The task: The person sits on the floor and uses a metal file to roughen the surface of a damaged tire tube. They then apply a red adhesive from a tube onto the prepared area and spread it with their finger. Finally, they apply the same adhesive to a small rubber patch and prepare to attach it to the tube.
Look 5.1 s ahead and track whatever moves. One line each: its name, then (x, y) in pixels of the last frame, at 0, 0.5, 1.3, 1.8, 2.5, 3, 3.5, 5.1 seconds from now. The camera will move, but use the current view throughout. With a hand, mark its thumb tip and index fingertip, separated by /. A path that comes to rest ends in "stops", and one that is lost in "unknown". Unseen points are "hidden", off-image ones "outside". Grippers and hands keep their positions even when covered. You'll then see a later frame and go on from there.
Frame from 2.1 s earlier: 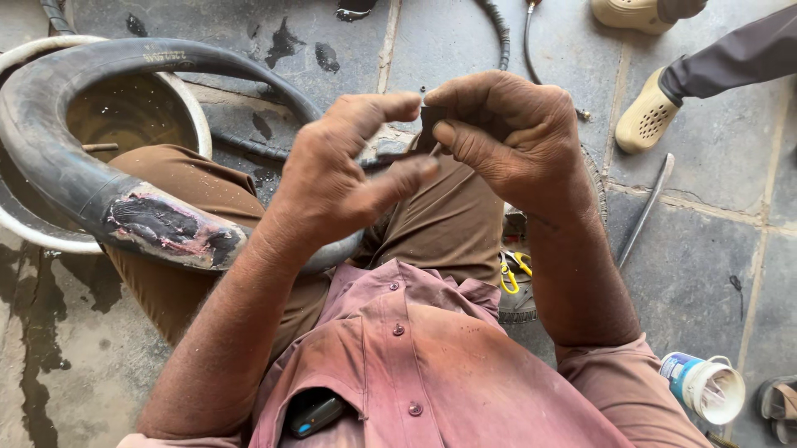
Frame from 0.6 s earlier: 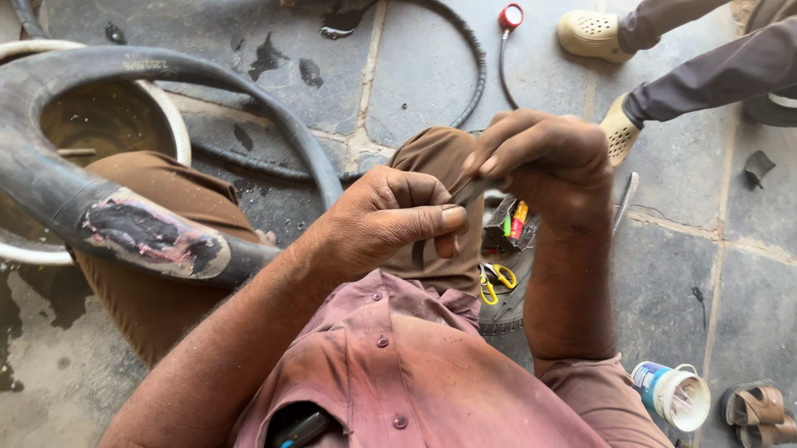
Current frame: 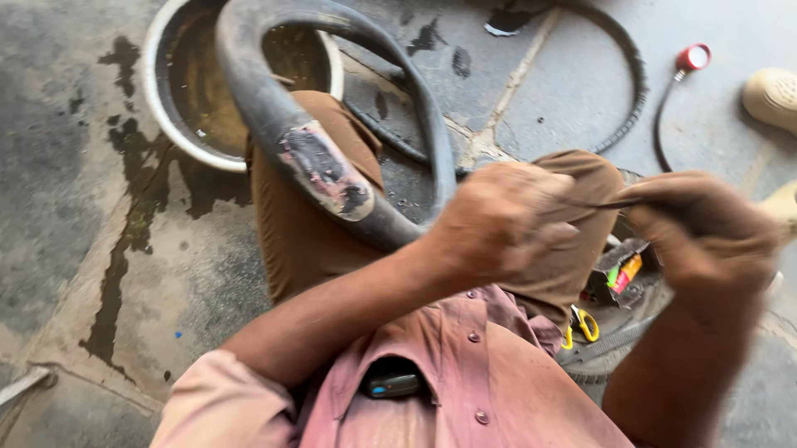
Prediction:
black rubber strip: (598, 204) (575, 188) (550, 176) (554, 166) (555, 192) (579, 181) (592, 201) (579, 193)
left hand: (560, 222)/(557, 183) (536, 219)/(523, 222) (522, 197)/(543, 157) (469, 219)/(453, 231) (544, 211)/(554, 190) (494, 186)/(521, 209) (495, 185)/(509, 182) (544, 262)/(518, 268)
right hand: (648, 213)/(652, 198) (629, 171)/(631, 156) (565, 182)/(563, 163) (655, 119)/(651, 127) (581, 194)/(591, 157) (665, 169)/(675, 149) (679, 198)/(682, 182) (633, 125)/(634, 118)

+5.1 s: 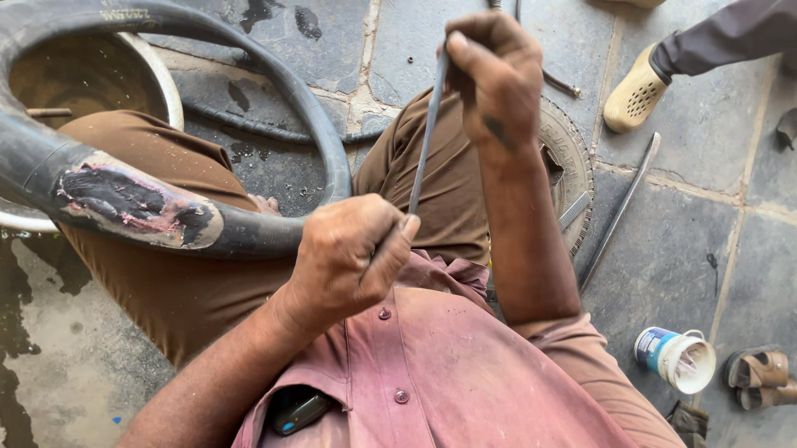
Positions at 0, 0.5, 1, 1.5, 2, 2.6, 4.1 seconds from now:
black rubber strip: (430, 131) (427, 120) (422, 112) (522, 78) (464, 114) (455, 139) (518, 107)
left hand: (412, 220)/(393, 236) (405, 260)/(383, 281) (378, 220)/(373, 232) (304, 153)/(360, 158) (449, 144)/(449, 92) (425, 186)/(434, 178) (397, 228)/(408, 240)

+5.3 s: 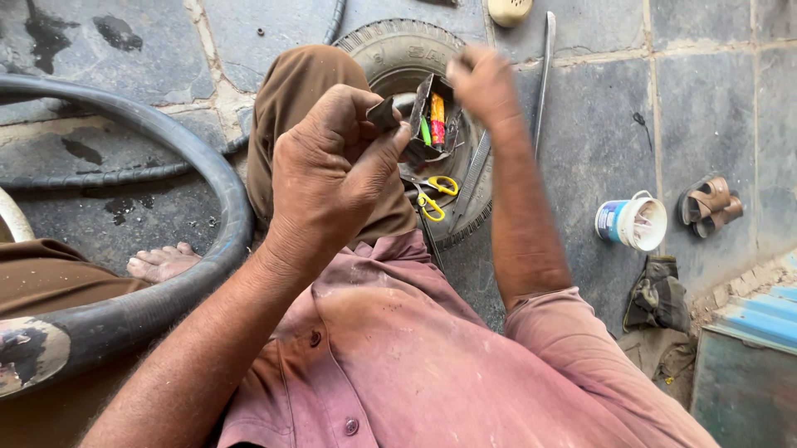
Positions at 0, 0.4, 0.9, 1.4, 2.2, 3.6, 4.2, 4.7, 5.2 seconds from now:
black rubber strip: (401, 131) (371, 153) (341, 150) (333, 156) (331, 144) (303, 146) (311, 143) (314, 144) (308, 139)
red and yellow adhesive tube: (437, 119) (439, 113) (449, 106) (458, 85) (359, 96) (320, 110) (319, 111) (319, 112) (325, 106)
left hand: (399, 134)/(386, 127) (351, 163)/(350, 154) (312, 183)/(312, 163) (293, 174)/(294, 150) (293, 168)/(299, 150) (296, 141)/(286, 140) (260, 132)/(280, 147) (245, 131)/(268, 141) (238, 133)/(253, 140)
right hand: (450, 62)/(450, 64) (440, 103)/(450, 94) (436, 105)/(455, 90) (474, 58)/(456, 63) (401, 83)/(396, 69) (373, 91)/(365, 77) (370, 94)/(369, 76) stops

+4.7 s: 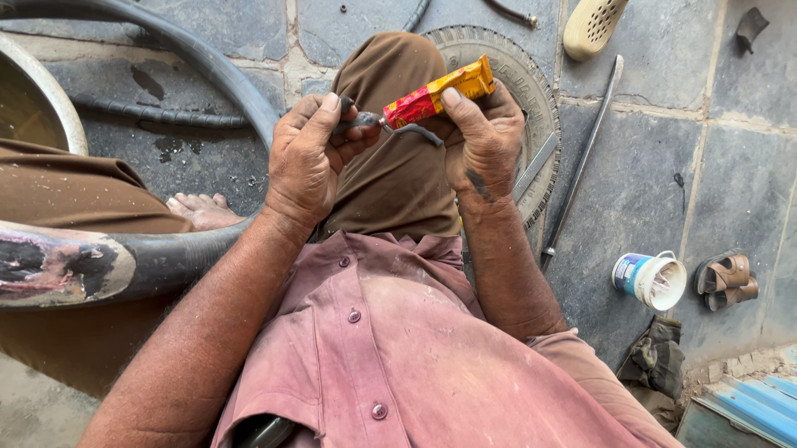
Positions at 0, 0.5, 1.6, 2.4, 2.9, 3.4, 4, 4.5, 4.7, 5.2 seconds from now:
black rubber strip: (389, 127) (384, 121) (382, 126) (383, 128) (380, 128) (399, 138) (397, 138) (394, 79) (373, 64) (385, 88)
red and yellow adhesive tube: (437, 96) (436, 94) (447, 101) (463, 111) (465, 122) (499, 87) (465, 86) (538, 90) (513, 125) hidden
left hand: (327, 99)/(346, 114) (319, 99)/(332, 110) (317, 98)/(334, 112) (314, 97)/(329, 110) (314, 98)/(330, 112) (387, 125)/(386, 138) (407, 157)/(381, 132) (379, 119)/(374, 102) (359, 106)/(355, 78) (366, 83)/(393, 9)
right hand: (457, 95)/(459, 79) (452, 93)/(459, 78) (452, 100)/(462, 90) (465, 113)/(477, 104) (466, 123)/(478, 114) (540, 94)/(546, 56) (507, 87)/(500, 56) (549, 88)/(554, 67) (516, 111)/(538, 88) (446, 92)/(445, 34)

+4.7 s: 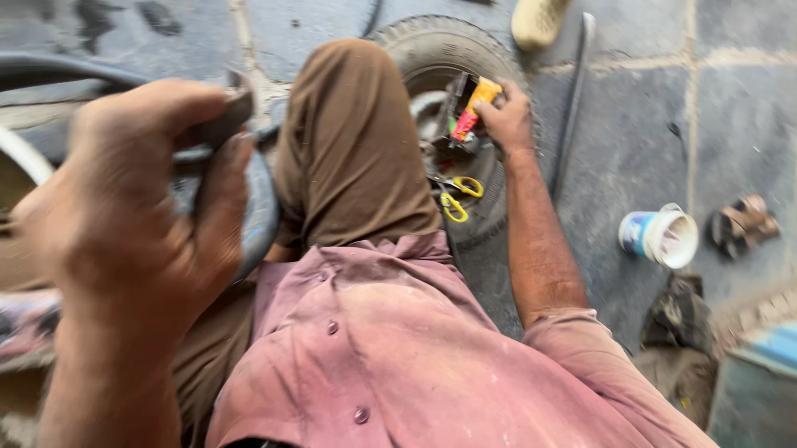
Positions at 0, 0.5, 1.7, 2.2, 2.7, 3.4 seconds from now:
black rubber strip: (232, 109) (247, 131) (286, 128) (271, 167) (320, 199) (332, 159)
left hand: (230, 152)/(213, 128) (230, 129)/(223, 56) (260, 198)/(263, 190) (235, 204)/(194, 151) (314, 215)/(323, 208) (290, 225)/(303, 231)
right hand: (475, 94)/(494, 66) (350, 107)/(333, 52) (327, 65)/(319, 27) (340, 156)/(326, 156) (344, 192)/(336, 188) (397, 86)/(392, 72)

